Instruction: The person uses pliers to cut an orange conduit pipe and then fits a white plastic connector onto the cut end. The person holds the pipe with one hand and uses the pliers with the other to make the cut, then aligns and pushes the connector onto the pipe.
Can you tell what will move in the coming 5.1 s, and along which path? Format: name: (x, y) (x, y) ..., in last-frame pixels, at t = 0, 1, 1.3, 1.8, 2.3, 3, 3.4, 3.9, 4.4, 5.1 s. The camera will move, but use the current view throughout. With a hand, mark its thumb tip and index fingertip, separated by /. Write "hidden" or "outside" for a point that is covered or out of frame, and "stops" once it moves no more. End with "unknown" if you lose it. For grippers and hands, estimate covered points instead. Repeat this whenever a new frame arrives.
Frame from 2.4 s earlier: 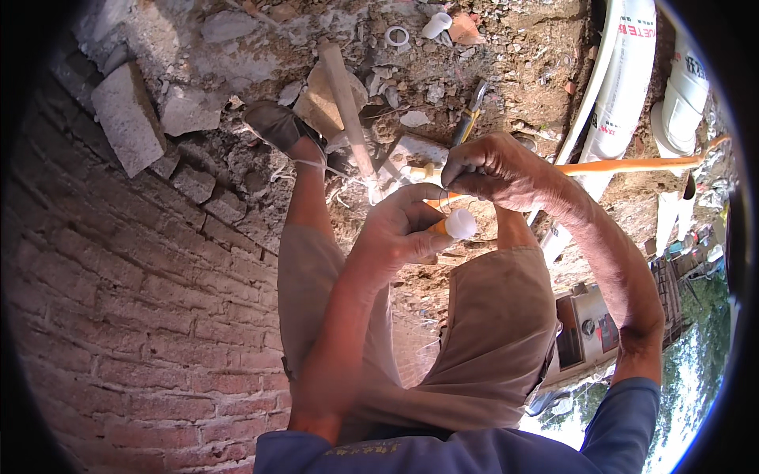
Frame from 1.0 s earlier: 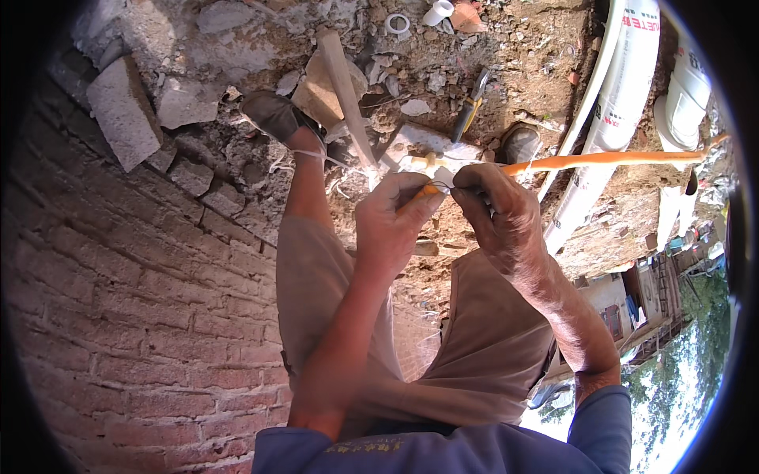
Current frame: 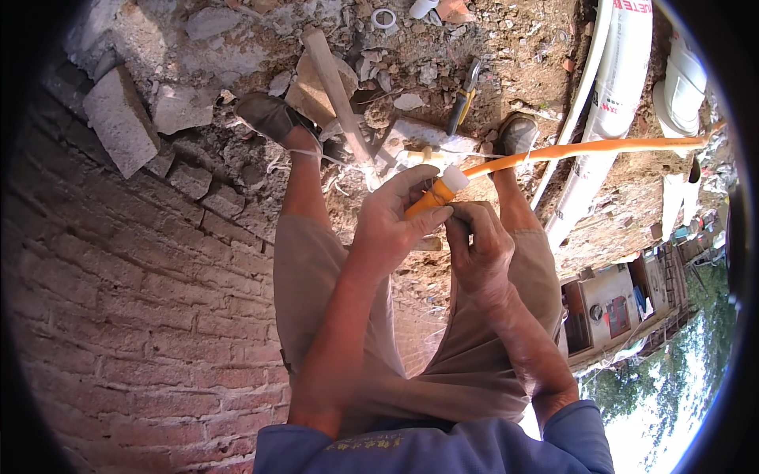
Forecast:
white plastic connector: (454, 179) (448, 185) (449, 187) (451, 193) (444, 191) (447, 194) (449, 190) (461, 183) (459, 185) (443, 182)
left hand: (441, 209)/(439, 173) (427, 188)/(426, 178) (427, 189)/(427, 179) (426, 191)/(430, 187) (419, 187)/(423, 191) (422, 186)/(427, 188) (424, 187)/(420, 181) (442, 209)/(434, 174) (441, 209)/(434, 174) (430, 205)/(424, 179)
right hand: (450, 218)/(454, 210) (443, 221)/(445, 213) (451, 215)/(450, 184) (443, 221)/(440, 189) (437, 223)/(432, 199) (439, 219)/(434, 207) (440, 213)/(439, 197) (451, 206)/(447, 192) (452, 206)/(443, 188) (434, 216)/(438, 182)

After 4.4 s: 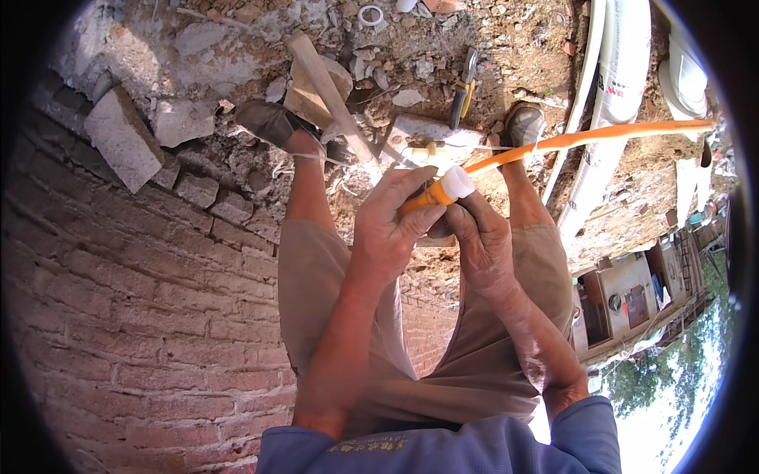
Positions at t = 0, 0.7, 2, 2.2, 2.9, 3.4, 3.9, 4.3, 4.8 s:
white plastic connector: (458, 182) (442, 180) (439, 181) (438, 180) (439, 173) (434, 174) (438, 181) stops
thin metal wire: (434, 196) (431, 204) (428, 206) (429, 206) hidden hidden hidden (429, 213) (433, 214)
left hand: (440, 209)/(432, 172) (429, 205)/(422, 178) (420, 195)/(423, 183) (421, 193)/(422, 183) (429, 183)/(431, 199) (427, 186)/(430, 200) (430, 192)/(436, 201) (423, 192)/(432, 199) (422, 190)/(430, 205)
right hand: (452, 206)/(443, 187) (435, 216)/(437, 181) (431, 212)/(442, 207) (435, 208)/(436, 204) (441, 194)/(433, 201) (437, 201)/(432, 193) (440, 215)/(442, 210) (439, 218)/(440, 216) (437, 231)/(436, 222)

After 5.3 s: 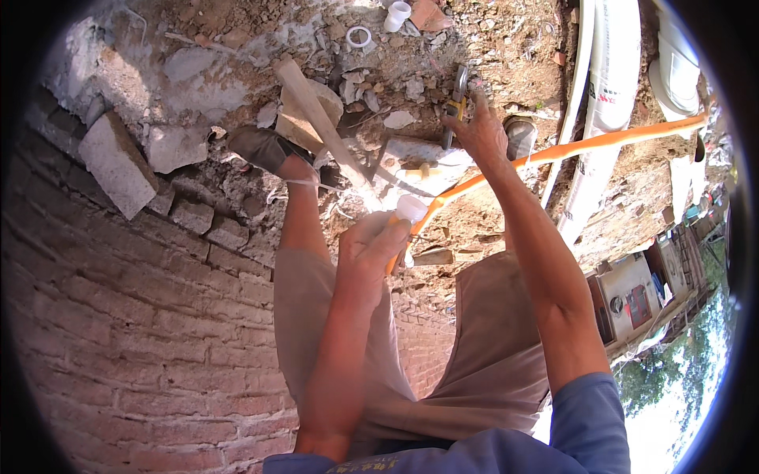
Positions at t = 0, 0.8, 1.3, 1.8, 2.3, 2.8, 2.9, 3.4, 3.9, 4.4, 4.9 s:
orange flexible pipe: (528, 160) (491, 179) (480, 182) (482, 181) (490, 176) stops
white plastic connector: (410, 210) (403, 198) (409, 203) (413, 206) (416, 206) (427, 213) (427, 215) (430, 221) (435, 227) (433, 235) (435, 234)
yellow and black pliers: (455, 107) (470, 222) (456, 274) (453, 289) (427, 324) (439, 307) (438, 308) (448, 303) (456, 302) (436, 323) (446, 316)
thin metal wire: hidden hidden (415, 232) (418, 236) (420, 242) (422, 248) hidden hidden hidden hidden hidden
left hand: (402, 223)/(411, 228) (389, 213)/(405, 224) (399, 216)/(410, 227) (407, 221)/(413, 228) (411, 220)/(414, 230) (421, 227)/(421, 234) (422, 227)/(424, 234) (425, 237)/(428, 234) (425, 244)/(428, 242) (416, 251)/(426, 244) (422, 248)/(427, 247)
right hand: (445, 122)/(476, 103) (472, 247)/(463, 215) (488, 299)/(455, 257) (487, 317)/(456, 268) (448, 361)/(433, 334) (465, 349)/(451, 321) (469, 348)/(454, 321) (479, 340)/(467, 316) (479, 331)/(475, 317) (469, 350)/(442, 346) (473, 362)/(452, 329)

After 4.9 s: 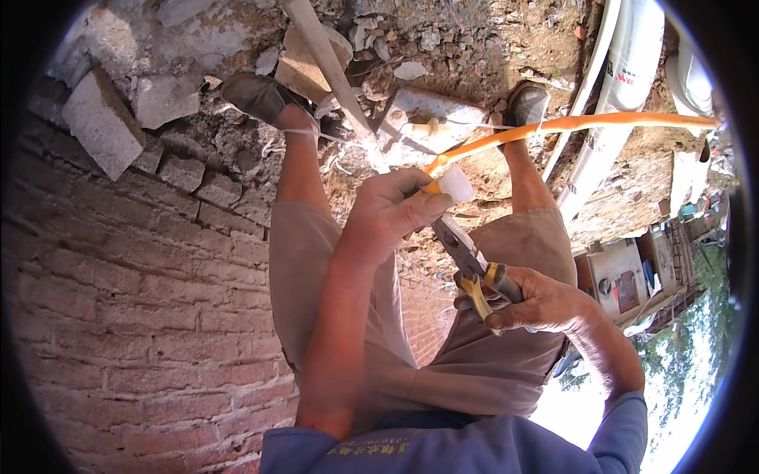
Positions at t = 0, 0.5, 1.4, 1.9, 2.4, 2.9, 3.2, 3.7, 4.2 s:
orange flexible pipe: (519, 132) (519, 133) (521, 134) (527, 135) (529, 138) (530, 141) (535, 146) stops
white plastic connector: (455, 185) (452, 174) (443, 169) (451, 179) (459, 196) (464, 198) (457, 194) (461, 196) (464, 198)
yellow and black pliers: (477, 273) (466, 277) (472, 286) (481, 184) (462, 220) (496, 198) (497, 274) (460, 295) (464, 287)
thin metal wire: hidden (441, 210) (443, 217) (444, 222) (448, 226) (447, 228) (447, 229) (447, 231) hidden
left hand: (442, 198)/(444, 199) (445, 187)/(446, 187) (433, 180)/(436, 190) (438, 192)/(444, 191) (442, 208)/(447, 205) (448, 216)/(452, 204) (443, 214)/(450, 197) (449, 215)/(453, 199) (454, 218)/(451, 208)
right hand: (486, 327)/(463, 291) (473, 333)/(447, 294) (469, 341)/(448, 314) (470, 206)/(438, 202) (454, 225)/(432, 222) (480, 235)/(463, 233) (483, 322)/(469, 292) (466, 347)/(443, 316) (467, 338)/(449, 310)

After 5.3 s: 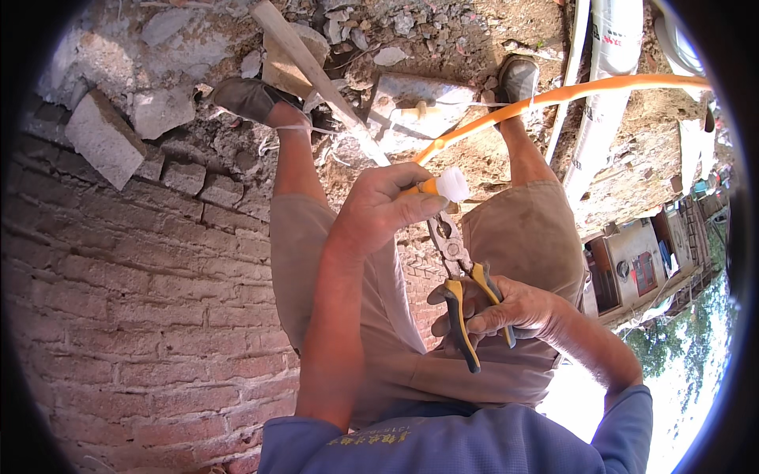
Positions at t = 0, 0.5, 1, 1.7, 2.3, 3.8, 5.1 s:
orange flexible pipe: (510, 110) (514, 110) (521, 116) (526, 123) (526, 118) (524, 120) (503, 114)
white plastic connector: (452, 185) (452, 188) (449, 202) (454, 215) (450, 209) (456, 216) (468, 195)
yellow and black pliers: (461, 273) (454, 279) (453, 287) (460, 293) (459, 294) (468, 305) (481, 302)
left hand: (442, 203)/(441, 194) (443, 206)/(442, 197) (436, 222)/(439, 206) (441, 234)/(445, 217) (437, 227)/(444, 211) (440, 232)/(447, 222) (455, 205)/(458, 211)
right hand: (473, 327)/(438, 296) (461, 332)/(427, 304) (454, 338)/(434, 303) (471, 349)/(439, 318) (462, 341)/(440, 309) (490, 343)/(447, 328) (481, 357)/(449, 336)

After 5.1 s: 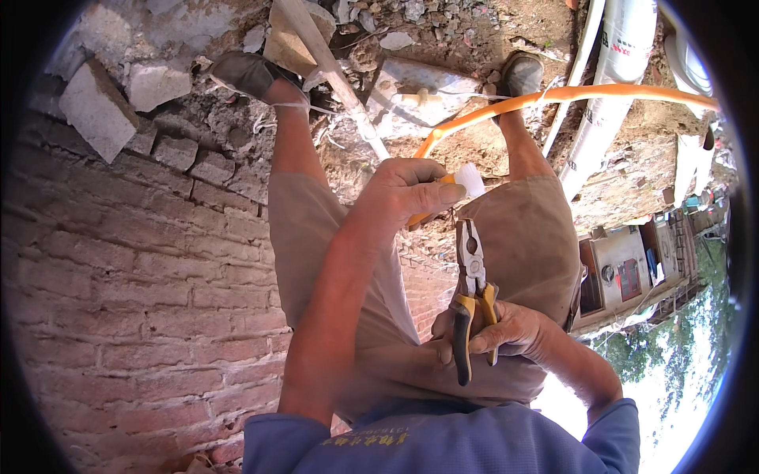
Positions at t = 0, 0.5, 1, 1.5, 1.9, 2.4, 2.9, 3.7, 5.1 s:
white plastic connector: (468, 181) (463, 154) (446, 142) (447, 142) (446, 142) (447, 142) (441, 134) (448, 144) (343, 164)
yellow and black pliers: (474, 290) (477, 248) (495, 225) (487, 212) (486, 209) (488, 207) (488, 194) (475, 235) (409, 259)
thin metal wire: (454, 213) (450, 192) (442, 183) hidden hidden hidden hidden hidden hidden
left hand: (456, 190)/(457, 196) (455, 163)/(440, 184) (443, 151)/(441, 166) (442, 153)/(433, 169) (445, 152)/(436, 166) (444, 150)/(436, 168) (440, 142)/(439, 158) (432, 154)/(440, 155) (354, 187)/(374, 134)
right hand: (473, 346)/(441, 323) (487, 281)/(482, 249) (510, 254)/(506, 212) (513, 240)/(506, 193) (515, 239)/(507, 195) (514, 236)/(506, 198) (508, 212)/(502, 187) (483, 278)/(469, 272) (407, 304)/(404, 289)

